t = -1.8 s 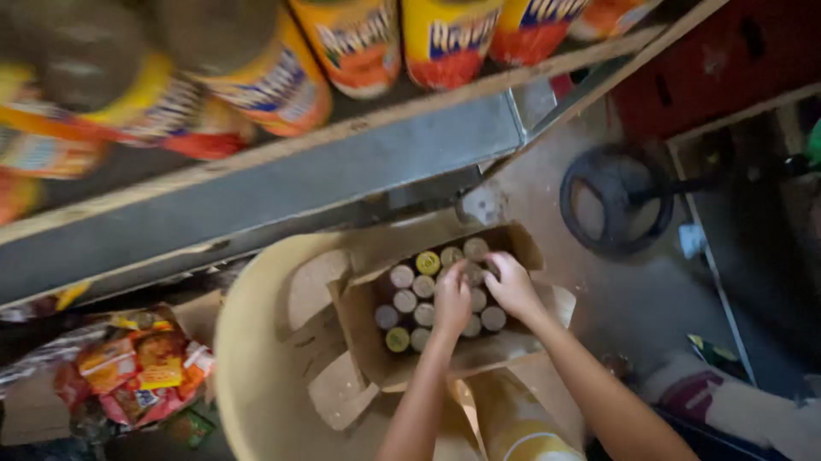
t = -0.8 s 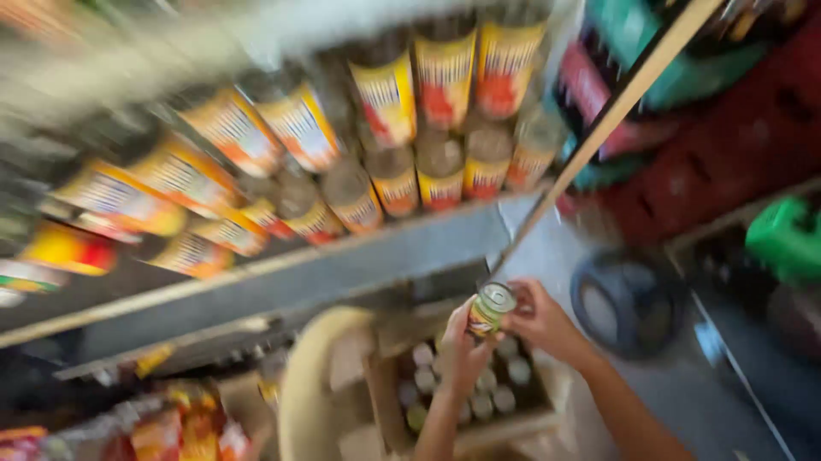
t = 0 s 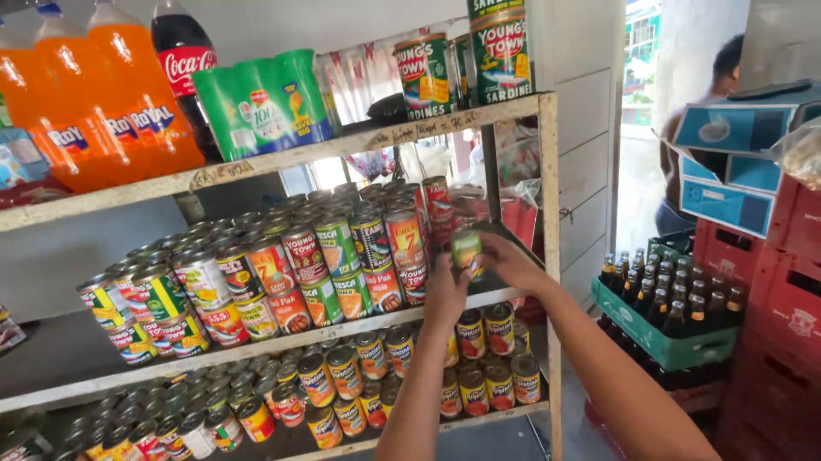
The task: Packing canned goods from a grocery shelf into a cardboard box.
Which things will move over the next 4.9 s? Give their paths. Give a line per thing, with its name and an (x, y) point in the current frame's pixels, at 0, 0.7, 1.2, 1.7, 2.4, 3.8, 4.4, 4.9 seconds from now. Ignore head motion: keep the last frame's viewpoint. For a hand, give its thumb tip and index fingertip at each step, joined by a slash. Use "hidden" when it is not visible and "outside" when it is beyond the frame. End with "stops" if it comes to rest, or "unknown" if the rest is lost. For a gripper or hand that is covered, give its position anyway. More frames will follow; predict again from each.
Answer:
green Fresca tuna can: (467, 254) (469, 263) (469, 263) (469, 263) (469, 263) (469, 263) (461, 263) (445, 257)
red Uni Pak squid can: hidden hidden hidden outside outside (459, 221) (459, 220) (437, 220)
left hand: (470, 270)/(453, 255) (497, 307)/(490, 281) outside outside outside (464, 247)/(444, 225) (474, 282)/(461, 281) (461, 274)/(448, 270)
right hand: (476, 261)/(467, 238) (502, 300)/(497, 283) outside outside outside (459, 238)/(459, 228) (474, 274)/(478, 265) (456, 270)/(464, 268)

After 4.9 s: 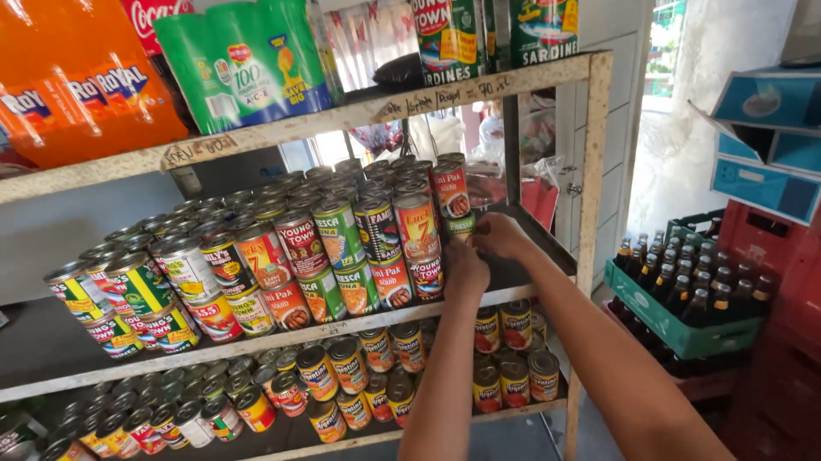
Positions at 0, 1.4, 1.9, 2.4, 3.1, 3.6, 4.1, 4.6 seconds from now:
green Fresca tuna can: (459, 230) hidden hidden hidden (474, 214) hidden hidden hidden
red Uni Pak squid can: hidden hidden outside outside (535, 373) (459, 236) (449, 229) (452, 232)
left hand: (475, 249)/(461, 244) (530, 436)/(533, 428) outside outside (538, 400)/(513, 361) (464, 258)/(442, 227) (463, 253)/(436, 227) (471, 262)/(454, 226)
right hand: (468, 244)/(477, 242) (550, 441)/(546, 430) outside outside (552, 395)/(552, 371) (474, 244)/(468, 231) (466, 237)/(471, 229) (471, 235)/(478, 220)

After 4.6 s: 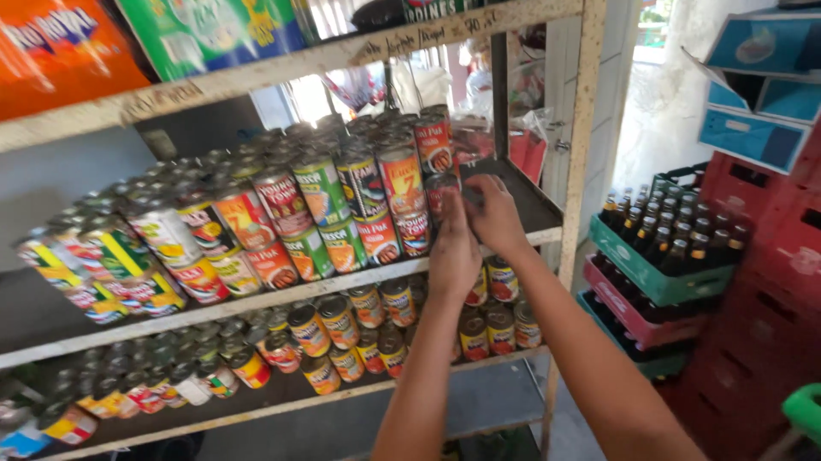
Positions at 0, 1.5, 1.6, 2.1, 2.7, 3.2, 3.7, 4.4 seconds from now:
red Uni Pak squid can: (444, 199) hidden hidden hidden (447, 227) stops
dark Young's Town sardines can: hidden outside outside (528, 451) (498, 248) (439, 192) (428, 185) (436, 179)
left hand: (465, 229)/(446, 191) outside outside outside/(523, 451) (489, 263)/(463, 223) (455, 229)/(421, 201) (453, 232)/(418, 201) (470, 278)/(459, 244)
right hand: (465, 200)/(471, 184) outside outside outside/(541, 458) (507, 241)/(498, 215) (453, 199)/(452, 172) (444, 202)/(444, 169) (485, 259)/(480, 246)

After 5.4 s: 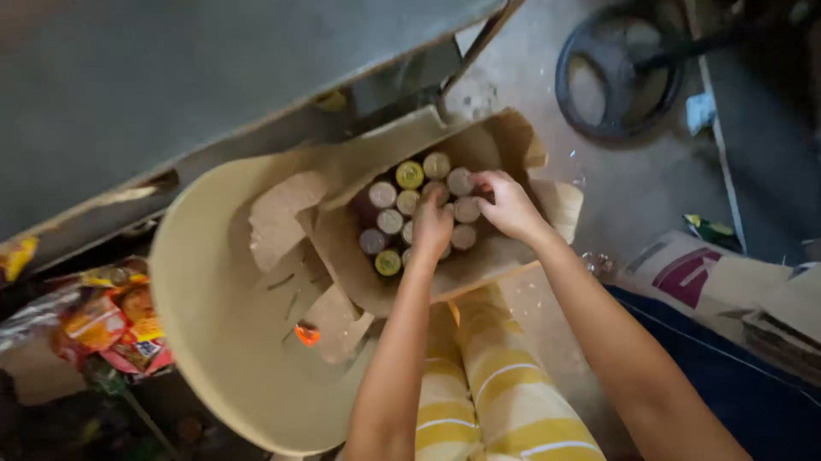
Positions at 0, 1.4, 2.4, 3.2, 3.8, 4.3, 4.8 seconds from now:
red Uni Pak squid can: (460, 182) outside hidden hidden hidden hidden hidden
orange Lucky 7 can: (467, 209) (467, 209) (467, 209) (467, 209) (467, 209) (467, 220) (510, 237)

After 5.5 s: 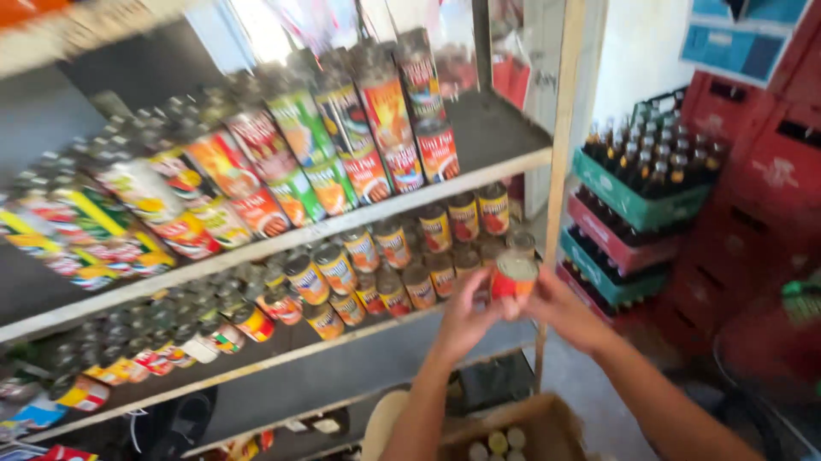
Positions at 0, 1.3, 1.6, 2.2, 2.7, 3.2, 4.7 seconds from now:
orange Lucky 7 can: (513, 280) (448, 90) stops
red Family's sardines can: (516, 438) (516, 438) (516, 438) (516, 438) (516, 438) (510, 414) (511, 133)
left hand: (512, 304)/(498, 266) (458, 188)/(436, 151) (450, 186)/(430, 152) (462, 217)/(456, 194) (481, 309)/(477, 297) (484, 380)/(485, 366) (521, 162)/(494, 128)
right hand: (520, 301)/(512, 270) (454, 171)/(459, 136) (453, 175)/(458, 130) (470, 225)/(463, 201) (495, 315)/(486, 298) (507, 386)/(493, 365) (521, 144)/(523, 106)

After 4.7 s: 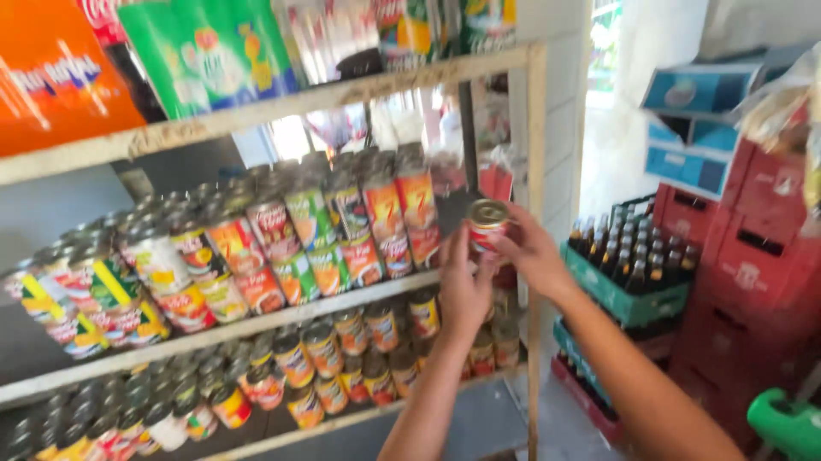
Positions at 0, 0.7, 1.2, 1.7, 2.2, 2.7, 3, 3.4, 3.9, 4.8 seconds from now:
red Family's sardines can: (486, 227) (472, 226) (474, 207) (474, 207) (474, 207) (474, 207) (474, 207) (474, 207) (474, 207) (472, 230)
green Mega can with yellow lid: outside outside outside outside outside outside outside (507, 433) (498, 237) (465, 187)
left hand: (493, 254)/(468, 224) (474, 249)/(453, 215) (485, 316)/(479, 295) (467, 406)/(466, 398) outside/(466, 457) outside outside/(465, 445) (505, 432)/(483, 402) (508, 262)/(483, 230) (476, 238)/(444, 207)
right hand: (493, 238)/(495, 206) (481, 239)/(489, 198) (495, 322)/(489, 304) (490, 423)/(479, 405) outside outside outside/(482, 445) (504, 433)/(501, 402) (509, 256)/(504, 228) (480, 228)/(483, 212)

